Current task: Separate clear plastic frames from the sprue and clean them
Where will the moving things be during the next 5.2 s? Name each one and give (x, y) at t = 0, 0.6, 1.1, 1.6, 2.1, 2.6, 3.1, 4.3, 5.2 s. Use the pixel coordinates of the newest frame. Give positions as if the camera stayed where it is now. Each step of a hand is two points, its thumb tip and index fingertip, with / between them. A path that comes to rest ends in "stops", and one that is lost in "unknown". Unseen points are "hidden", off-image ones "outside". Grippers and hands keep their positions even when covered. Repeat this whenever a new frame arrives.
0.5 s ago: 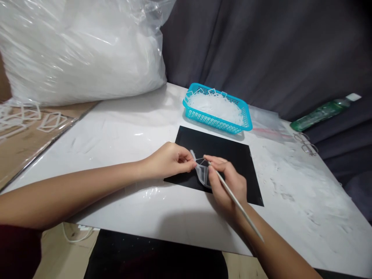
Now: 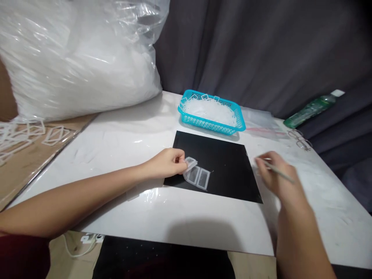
white tweezers: (278, 171) (232, 196) (223, 187) (242, 172) (239, 176) (242, 198) (277, 169) (233, 178) (289, 169)
left hand: (184, 168)/(181, 167) (191, 174)/(193, 173) (185, 170)/(184, 164) (196, 203)/(211, 182) (196, 201)/(211, 181) (197, 201)/(211, 181) (199, 199)/(210, 182) (191, 195)/(203, 182) (189, 196)/(202, 184)
right hand: (256, 164)/(257, 164) (214, 176)/(222, 178) (212, 166)/(217, 167) (217, 177)/(218, 179) (215, 180)/(216, 182) (215, 186)/(210, 186) (269, 151)/(264, 145) (205, 179)/(200, 179) (267, 162)/(270, 167)

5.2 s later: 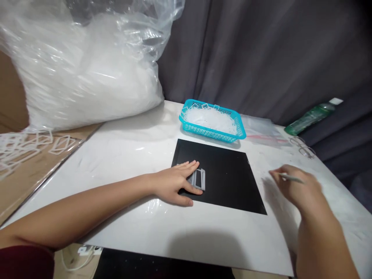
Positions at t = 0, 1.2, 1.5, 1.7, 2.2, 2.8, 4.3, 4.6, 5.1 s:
white tweezers: (292, 178) (220, 183) (220, 183) (218, 184) (221, 214) (272, 176) (232, 188) (235, 194) (260, 183)
clear plastic sprue sheet: (196, 179) (188, 175) (188, 175) (188, 175) (190, 174) (193, 178) (209, 182) (208, 181) (216, 182)
left hand: (190, 206)/(203, 193) (184, 183)/(192, 162) (183, 183)/(192, 161) (185, 182)/(193, 162) (185, 183)/(192, 160) (187, 183)/(194, 165) (183, 217)/(204, 198) (185, 215)/(203, 197) (191, 211)/(203, 196)
right hand: (269, 170)/(273, 176) (192, 184)/(189, 186) (192, 184)/(189, 184) (191, 186)/(187, 186) (196, 182)/(191, 182) (246, 164)/(244, 162) (206, 197)/(202, 196) (208, 196)/(205, 199) (244, 160)/(239, 154)

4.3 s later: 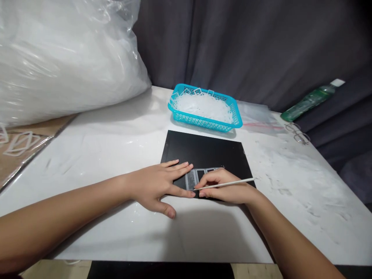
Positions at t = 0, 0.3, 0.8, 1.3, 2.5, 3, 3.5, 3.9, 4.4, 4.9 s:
white tweezers: (227, 184) (230, 190) (257, 176) (261, 176) (227, 184) (239, 184) (240, 184) (239, 186) (256, 180) (248, 180)
clear plastic sprue sheet: (202, 177) (201, 177) (210, 178) (204, 180) (198, 177) (208, 177) (209, 176) (210, 176) (210, 181) (219, 175)
left hand: (174, 219)/(197, 196) (176, 217)/(196, 194) (182, 212)/(196, 193) (185, 188)/(185, 186) (156, 124)/(142, 115) (201, 184)/(211, 162) (203, 188)/(213, 166) (205, 189)/(211, 167) (192, 137)/(187, 131) (214, 180)/(221, 171)
right hand: (199, 194)/(195, 194) (201, 194)/(198, 197) (240, 152)/(235, 145) (223, 171)/(221, 170) (204, 187)/(206, 191) (215, 184)/(218, 190) (214, 185)/(217, 191) (214, 185)/(218, 191) (222, 180)/(225, 186) (224, 185)/(227, 188)

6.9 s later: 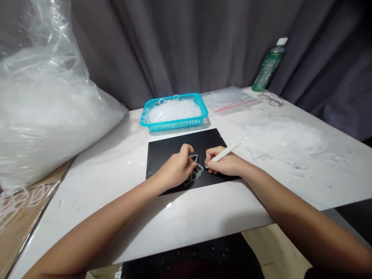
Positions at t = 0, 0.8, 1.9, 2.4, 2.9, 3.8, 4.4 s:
white tweezers: (224, 153) (225, 153) hidden (276, 144) (221, 168) (203, 168) (204, 170)
clear rectangular frame with film: (116, 220) (116, 220) (116, 220) (133, 202) (180, 180) stops
thin clear plastic frames: (194, 161) (148, 139) hidden hidden hidden hidden hidden
left hand: (194, 163)/(195, 154) (151, 124)/(138, 119) (125, 169)/(128, 162) (124, 202)/(122, 204) (172, 178)/(173, 184) (167, 194)/(176, 192) (166, 201)/(179, 193)

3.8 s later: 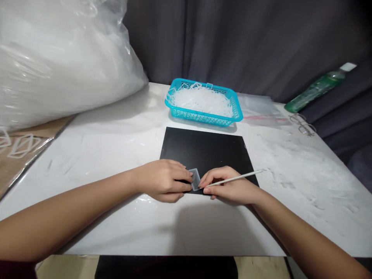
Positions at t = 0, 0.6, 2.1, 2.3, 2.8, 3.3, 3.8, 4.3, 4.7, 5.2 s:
white tweezers: (232, 179) (231, 180) (296, 166) (314, 157) (255, 188) (267, 187) (258, 184) (252, 191) (256, 185) (251, 181)
clear rectangular frame with film: (194, 179) (195, 180) (203, 183) (198, 180) (198, 180) (191, 159) hidden hidden hidden hidden
narrow clear rectangular frame: hidden hidden hidden hidden hidden hidden hidden hidden (120, 152) (201, 180)
left hand: (183, 194)/(192, 193) (179, 200)/(195, 195) (184, 197)/(199, 192) (186, 201)/(198, 193) (196, 186)/(195, 185) (175, 137)/(198, 143) (168, 50)/(203, 64) (88, 154)/(95, 142) (115, 150)/(111, 154) (197, 163)/(204, 162)
right hand: (203, 190)/(204, 191) (203, 191)/(201, 193) (277, 140)/(276, 140) (294, 150)/(295, 152) (221, 168)/(219, 168) (228, 163)/(229, 165) (224, 166)/(223, 167) (220, 175)/(217, 175) (220, 173)/(218, 172) (216, 180)/(212, 178)

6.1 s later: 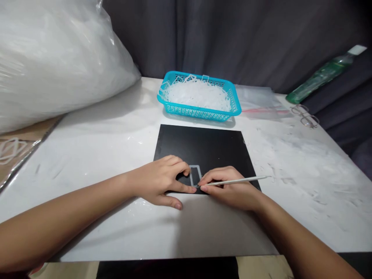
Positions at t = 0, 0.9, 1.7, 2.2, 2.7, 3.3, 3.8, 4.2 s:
white tweezers: (234, 181) (296, 154) (253, 180) (259, 206) (283, 174) (259, 160) (265, 176) (261, 180)
narrow clear rectangular frame: (196, 176) (196, 176) (189, 185) (196, 174) (204, 164) hidden hidden hidden
left hand: (182, 210)/(196, 192) (184, 204)/(194, 192) (196, 169)/(189, 173) (198, 185)/(191, 182) (192, 178)/(181, 189) (183, 75)/(184, 86) unknown
right hand: (202, 186)/(200, 191) (272, 143)/(273, 143) (214, 179)/(217, 180) (210, 181)/(209, 183) (257, 153)/(254, 152) (249, 152)/(249, 152) (241, 159)/(241, 162) (232, 164)/(232, 163)

